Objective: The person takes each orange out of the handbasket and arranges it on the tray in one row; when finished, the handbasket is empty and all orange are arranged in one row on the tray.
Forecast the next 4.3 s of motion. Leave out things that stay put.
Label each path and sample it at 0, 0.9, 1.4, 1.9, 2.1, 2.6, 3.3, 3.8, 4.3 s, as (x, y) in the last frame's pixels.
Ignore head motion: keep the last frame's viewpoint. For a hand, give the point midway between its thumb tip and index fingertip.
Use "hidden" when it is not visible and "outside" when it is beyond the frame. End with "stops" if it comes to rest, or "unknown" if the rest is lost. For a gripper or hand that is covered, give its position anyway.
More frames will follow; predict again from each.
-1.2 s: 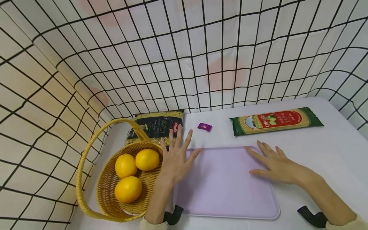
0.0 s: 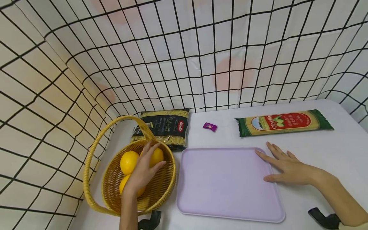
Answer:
orange: (153, 157) (155, 158) (156, 158) (157, 156) (157, 155) (172, 147) (197, 152) stops
left hand: (165, 152) (161, 154) (162, 153) (163, 151) (163, 149) (179, 143) (202, 146) stops

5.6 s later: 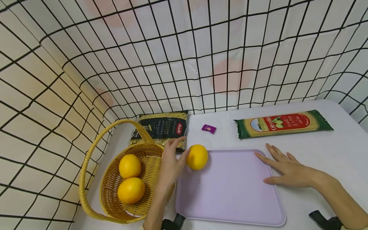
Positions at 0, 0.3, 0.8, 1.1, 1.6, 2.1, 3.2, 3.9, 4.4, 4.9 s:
orange: (130, 166) (130, 166) (130, 166) (131, 165) (131, 165) (136, 163) (153, 162) (155, 168) (156, 168) (154, 163)
left hand: (191, 144) (172, 141) (144, 146) (140, 152) (138, 155) (141, 156) (155, 158) (162, 165) (165, 165) (162, 159)

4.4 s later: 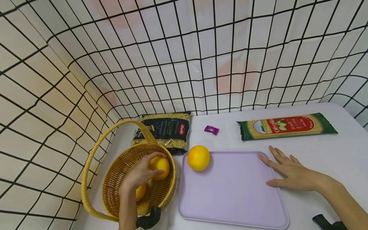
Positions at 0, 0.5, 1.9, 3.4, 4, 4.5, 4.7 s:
orange: (159, 168) (156, 163) (232, 163) (221, 159) (219, 159) stops
left hand: (168, 165) (164, 159) (241, 161) (229, 155) (226, 155) stops

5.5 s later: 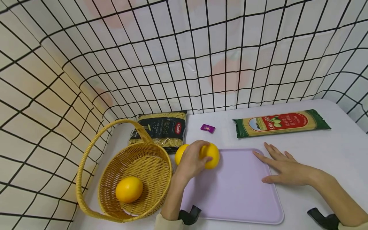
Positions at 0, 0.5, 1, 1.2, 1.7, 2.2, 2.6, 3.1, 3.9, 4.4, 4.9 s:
orange: (209, 156) (208, 157) (219, 158) stops
orange: (129, 190) (129, 190) (129, 190) (129, 190) (129, 190) (131, 189) (136, 185) (140, 184) (145, 182) (146, 169) (188, 155)
left hand: (213, 151) (213, 151) (198, 144) (179, 145) (148, 163) (144, 172) (147, 175) (149, 173) (154, 175) (155, 161) (196, 150)

